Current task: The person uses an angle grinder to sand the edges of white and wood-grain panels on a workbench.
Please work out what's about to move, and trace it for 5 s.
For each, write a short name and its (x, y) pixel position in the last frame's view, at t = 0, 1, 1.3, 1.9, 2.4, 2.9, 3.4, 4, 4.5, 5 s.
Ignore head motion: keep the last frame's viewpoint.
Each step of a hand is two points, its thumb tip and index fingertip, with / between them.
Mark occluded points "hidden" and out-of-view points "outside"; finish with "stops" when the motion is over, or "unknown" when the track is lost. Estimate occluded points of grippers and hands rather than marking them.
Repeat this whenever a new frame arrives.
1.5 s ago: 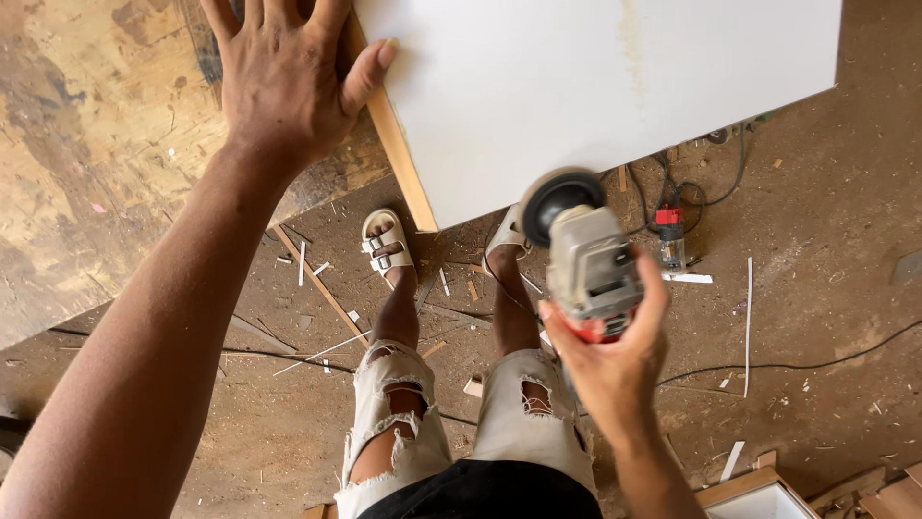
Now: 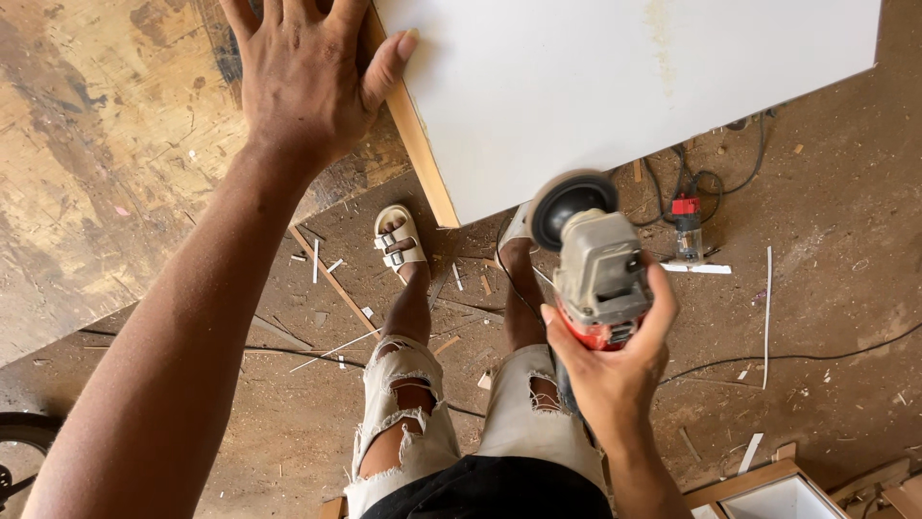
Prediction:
red and gray angle grinder: (601, 288) (664, 261) (692, 251) (551, 296) (774, 236) (641, 273) (494, 322) (669, 262) (753, 238) (563, 294)
white panel with wood-grain edges: hidden (609, 32) (607, 42) (576, 36) (550, 32) (543, 25) (543, 45) (535, 22) (497, 2) (601, 57)
right hand: (542, 323)/(641, 267) (609, 297)/(718, 235) (627, 291)/(745, 225) (523, 332)/(602, 273) (700, 269)/(829, 209) (608, 310)/(692, 254) (501, 364)/(544, 296) (622, 296)/(723, 244) (704, 280)/(816, 212) (526, 333)/(609, 275)

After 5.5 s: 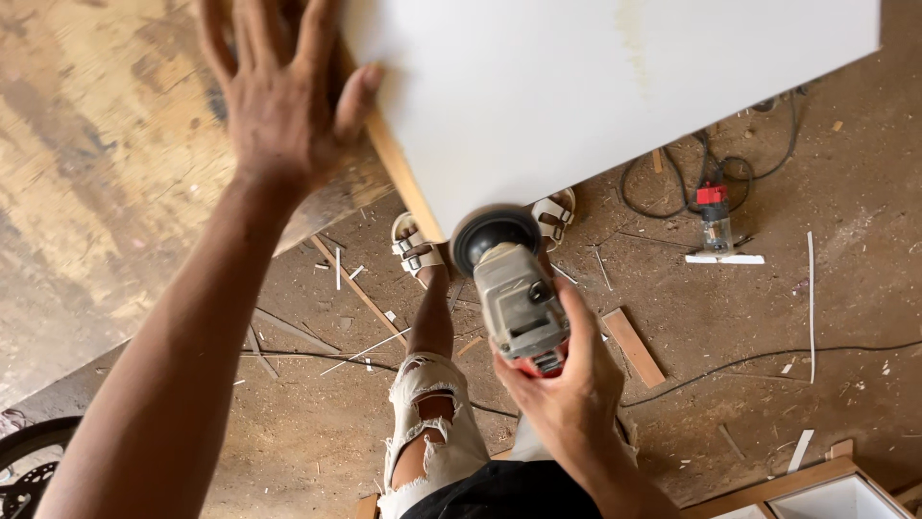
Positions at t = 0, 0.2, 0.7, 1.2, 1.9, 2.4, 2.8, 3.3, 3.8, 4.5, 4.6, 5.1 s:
red and gray angle grinder: (521, 310) (650, 263) (907, 237) (815, 226) (814, 205) (792, 203) (788, 203) (807, 203) (787, 207) (831, 258) (834, 265) (860, 310)
white panel with wood-grain edges: (583, 50) (564, 49) outside outside outside outside outside outside outside outside outside outside
left hand: (375, 61)/outside (376, 77)/outside (583, 145)/(682, 55) outside outside outside outside outside outside (610, 121)/(737, 37) (610, 136)/(762, 18) outside
right hand: (501, 347)/(568, 286) (604, 303)/(700, 242) (882, 227)/(916, 195) (818, 226)/(791, 190) (809, 199)/(792, 165) (784, 205)/(770, 169) (780, 206)/(769, 170) (802, 204)/(783, 163) (786, 206)/(767, 168) (838, 239)/(818, 217) (843, 248)/(826, 227) (874, 298)/(843, 277)

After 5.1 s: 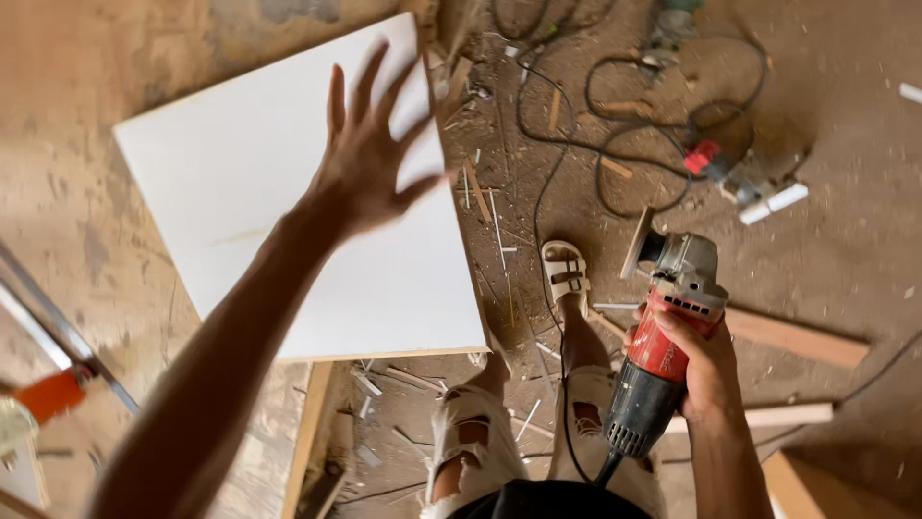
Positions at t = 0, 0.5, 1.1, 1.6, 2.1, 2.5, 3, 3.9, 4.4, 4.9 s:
red and gray angle grinder: (668, 329) (582, 396) (494, 313) (512, 357) (511, 377) (509, 301) (496, 243) (510, 246) (513, 242) (523, 246)
white panel with wood-grain edges: (317, 209) (299, 173) (281, 135) (303, 141) (311, 218) (305, 223) stops
right hand: (655, 320)/(652, 297) (571, 384)/(590, 356) (466, 281)/(544, 280) (503, 329)/(555, 335) (489, 344)/(546, 353) (455, 267)/(531, 256) (448, 212)/(534, 190) (468, 222)/(553, 199) (465, 220)/(548, 191) (473, 221)/(555, 196)

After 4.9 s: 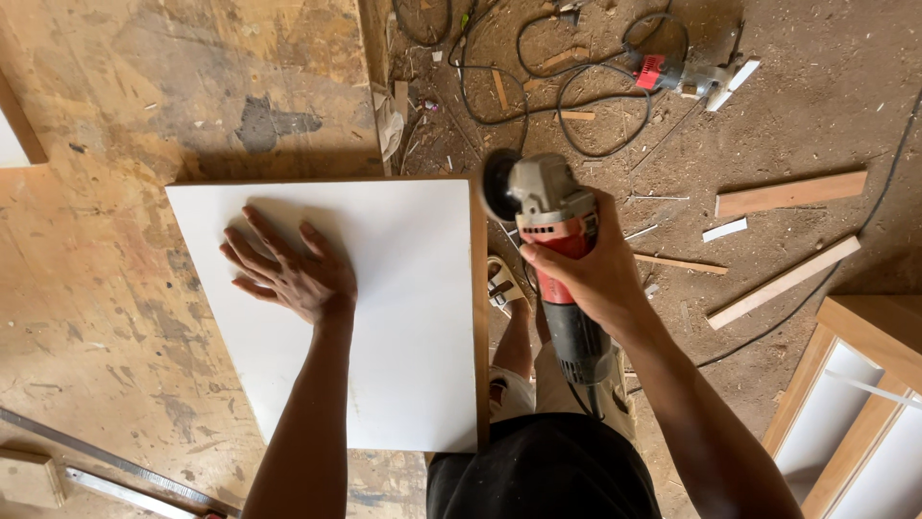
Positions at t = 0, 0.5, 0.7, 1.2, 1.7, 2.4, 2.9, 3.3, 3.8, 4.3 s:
red and gray angle grinder: (558, 249) (566, 249) (549, 250) (553, 247) (564, 245) (553, 245) (570, 239) (579, 233) (564, 234) (560, 230)
right hand: (509, 250)/(562, 194) (522, 246)/(572, 195) (511, 250)/(558, 194) (510, 248)/(557, 192) (518, 243)/(565, 189) (515, 248)/(557, 187) (527, 241)/(566, 183) stops

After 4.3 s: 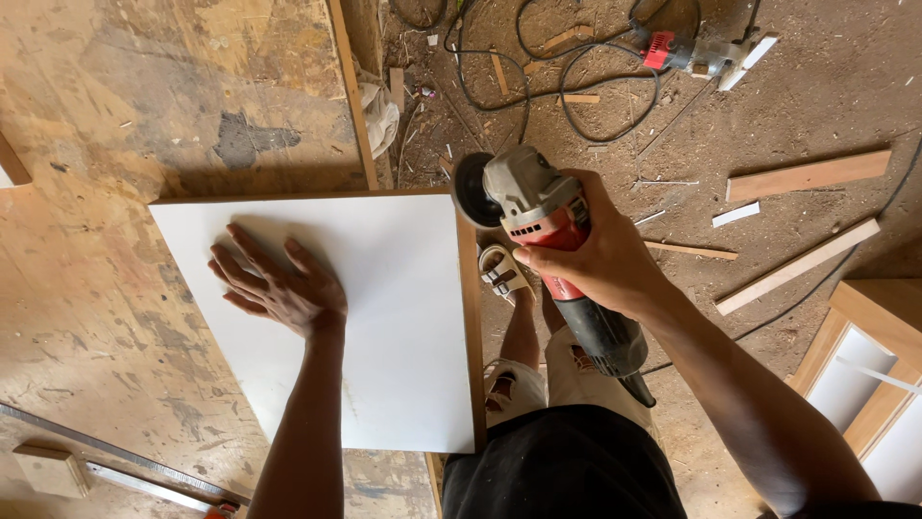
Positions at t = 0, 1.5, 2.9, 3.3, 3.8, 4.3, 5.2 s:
red and gray angle grinder: (550, 242) (570, 240) (567, 235) (566, 231) (559, 231) (564, 228) (685, 266)
left hand: (289, 240)/(230, 229) (289, 242)/(231, 230) (388, 270)/(337, 243) (390, 273)/(338, 245) (389, 276)/(337, 247) (390, 276)/(339, 247) (473, 347)/(481, 324)
right hand: (516, 257)/(550, 184) (529, 254)/(562, 189) (521, 255)/(550, 173) (527, 247)/(556, 167) (522, 255)/(547, 170) (528, 252)/(553, 168) (658, 270)/(689, 217)

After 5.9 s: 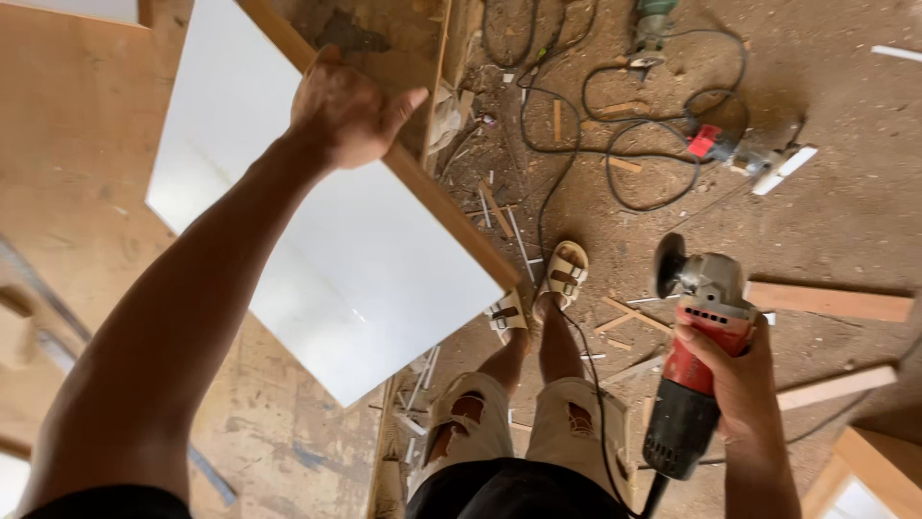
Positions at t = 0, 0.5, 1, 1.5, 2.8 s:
red and gray angle grinder: (703, 349) (637, 350) (604, 320) (606, 303) (617, 297)
white panel with wood-grain edges: (317, 202) (311, 209) (321, 217) (328, 226) (337, 219)
left hand: (425, 90)/(366, 139) (428, 159)/(397, 109) (429, 176)/(396, 126) (423, 178)/(395, 137) (425, 178)/(393, 135)
right hand: (679, 329)/(718, 314) (607, 347)/(646, 307) (574, 336)/(615, 263) (579, 324)/(619, 251) (590, 315)/(625, 247)

